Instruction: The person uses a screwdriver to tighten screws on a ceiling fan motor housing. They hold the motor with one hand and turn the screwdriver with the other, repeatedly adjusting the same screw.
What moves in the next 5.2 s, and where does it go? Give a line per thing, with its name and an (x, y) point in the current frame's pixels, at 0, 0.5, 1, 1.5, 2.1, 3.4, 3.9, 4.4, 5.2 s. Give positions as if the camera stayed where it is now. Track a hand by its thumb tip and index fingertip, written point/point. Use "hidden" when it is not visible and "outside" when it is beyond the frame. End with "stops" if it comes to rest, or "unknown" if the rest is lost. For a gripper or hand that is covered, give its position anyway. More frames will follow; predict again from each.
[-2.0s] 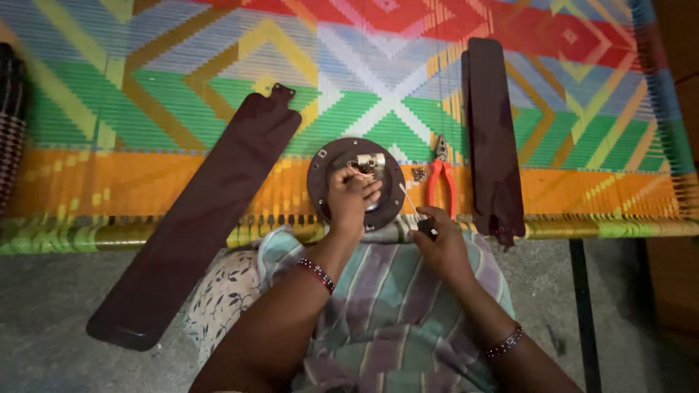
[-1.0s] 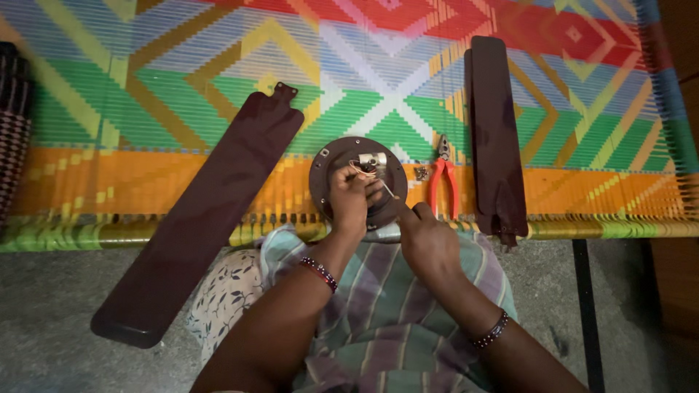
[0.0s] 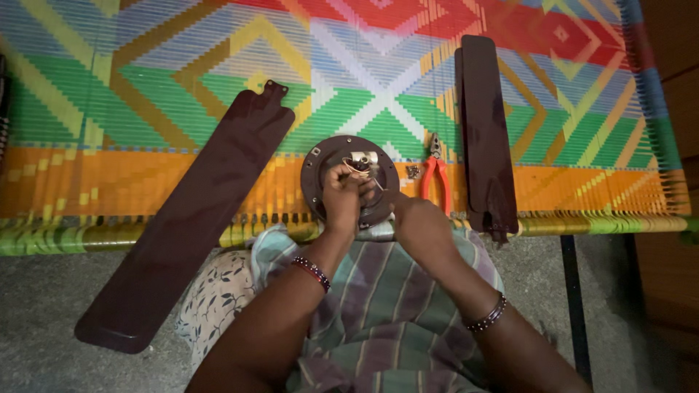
black-handled screwdriver: (389, 195) (401, 204) (390, 201) (388, 197) (390, 202) (392, 193) stops
right hand: (393, 210)/(399, 209) (406, 215)/(403, 200) (393, 224)/(394, 198) (390, 221)/(392, 195) (395, 225)/(395, 201) (406, 225)/(400, 210) (405, 214)/(397, 199) stops

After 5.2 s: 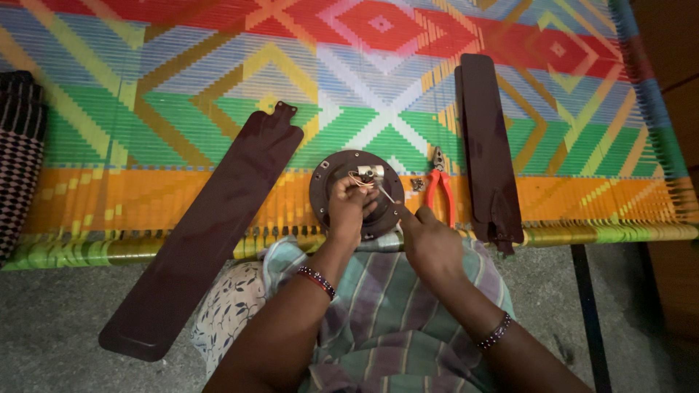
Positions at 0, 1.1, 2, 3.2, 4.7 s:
round brown ceiling fan motor: (357, 195) (357, 196) (352, 197) (349, 197) (343, 195)
black-handled screwdriver: (398, 205) (396, 198) (406, 181) (405, 180) (397, 178)
left hand: (364, 188)/(360, 182) (366, 187)/(361, 182) (336, 184)/(330, 178) (332, 191)/(327, 181) (371, 200)/(331, 174)
right hand: (407, 225)/(401, 208) (408, 212)/(396, 197) (402, 179)/(396, 182) (391, 182)/(391, 180) (388, 182)/(384, 176)

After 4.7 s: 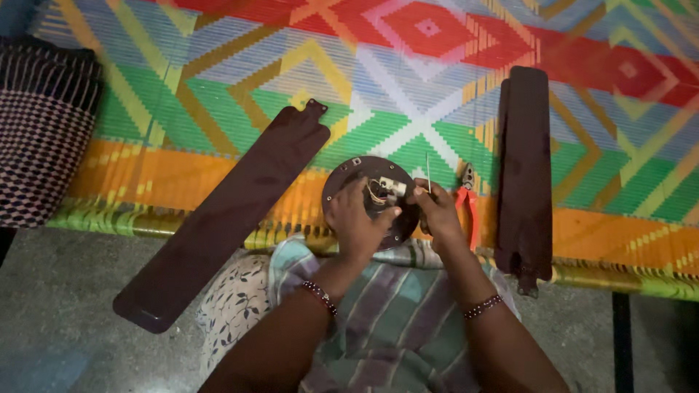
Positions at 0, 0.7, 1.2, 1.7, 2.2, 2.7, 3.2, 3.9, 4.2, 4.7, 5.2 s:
black-handled screwdriver: (430, 191) (423, 202) (420, 205) (418, 203) (425, 202) (413, 205) (421, 201) (412, 205) stops
left hand: (399, 210)/(362, 179) (383, 217)/(367, 179) (374, 210)/(365, 177) (365, 203)/(361, 179) (358, 198)/(353, 182) (363, 207)/(359, 189) (369, 209)/(365, 195) (370, 205)/(368, 198) (384, 191)/(389, 176) (382, 189)/(385, 181) (377, 189)/(387, 184)
right hand: (420, 194)/(417, 187) (406, 204)/(408, 203) (402, 215)/(402, 206) (401, 212)/(402, 204) (406, 210)/(408, 201) (398, 216)/(399, 204) (404, 209)/(404, 197) (391, 218)/(398, 192) (386, 215)/(392, 194) (386, 213)/(397, 206) (386, 210)/(403, 205)

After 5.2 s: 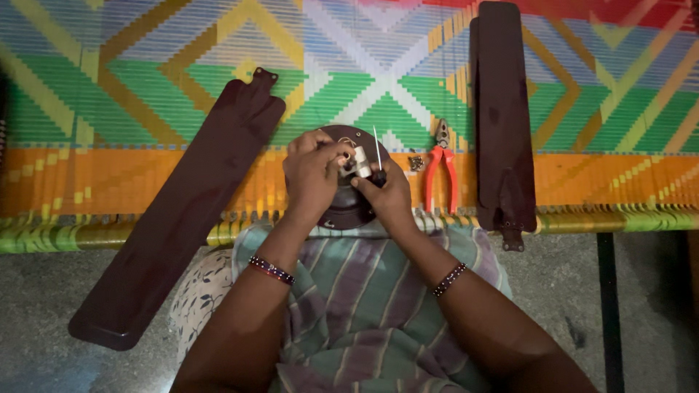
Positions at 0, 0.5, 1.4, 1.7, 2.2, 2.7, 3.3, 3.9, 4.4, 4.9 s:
left hand: (340, 160)/(350, 153) (335, 167)/(345, 138) (340, 176)/(344, 148) (340, 177)/(344, 147) (342, 174)/(343, 147) (345, 175)/(343, 150) (350, 163)/(345, 150) (337, 174)/(343, 146) stops
right hand: (355, 181)/(373, 174) (354, 175)/(379, 170) (359, 177)/(370, 165) (358, 179)/(370, 167) (360, 171)/(369, 154) (359, 172)/(368, 153) (361, 174)/(369, 159) (361, 176)/(375, 168) (358, 180)/(372, 175) (360, 178)/(372, 174)

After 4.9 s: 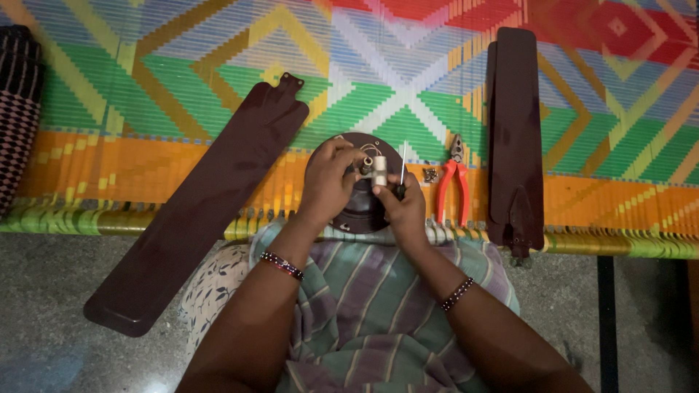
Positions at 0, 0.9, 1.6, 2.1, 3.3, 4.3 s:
black-handled screwdriver: (402, 184) (403, 180) (409, 176) (410, 177) (407, 176) (444, 161)
left hand: (355, 177)/(361, 155) (357, 174)/(360, 156) (360, 176)/(362, 155) (351, 179)/(354, 143) (359, 182)/(374, 155) (360, 183)/(376, 158)
right hand: (376, 187)/(388, 184) (380, 181)/(384, 169) (388, 177)/(388, 167) (387, 178)/(392, 169) (393, 173)/(389, 172) (435, 161)/(438, 160)

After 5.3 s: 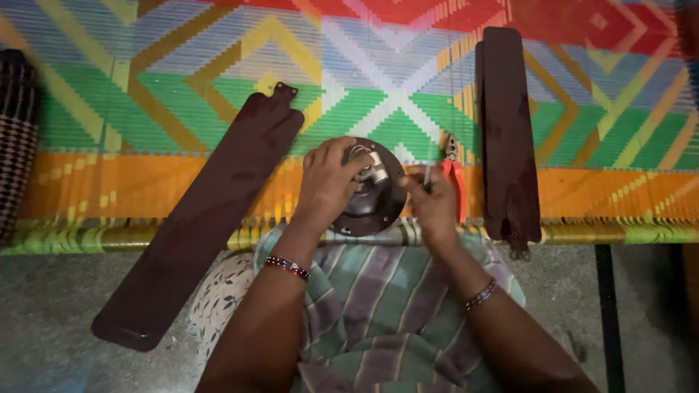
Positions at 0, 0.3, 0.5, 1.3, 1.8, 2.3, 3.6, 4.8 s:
black-handled screwdriver: (427, 183) (397, 194) (393, 195) (391, 188) (392, 188) (393, 189) (385, 186) (386, 187)
right hand: (406, 181)/(410, 177) (375, 189)/(377, 186) (372, 188)/(378, 186) (371, 181)/(374, 184) (372, 181)/(373, 179) (373, 180)/(374, 178) (373, 178)/(376, 187) (374, 177)/(376, 188)

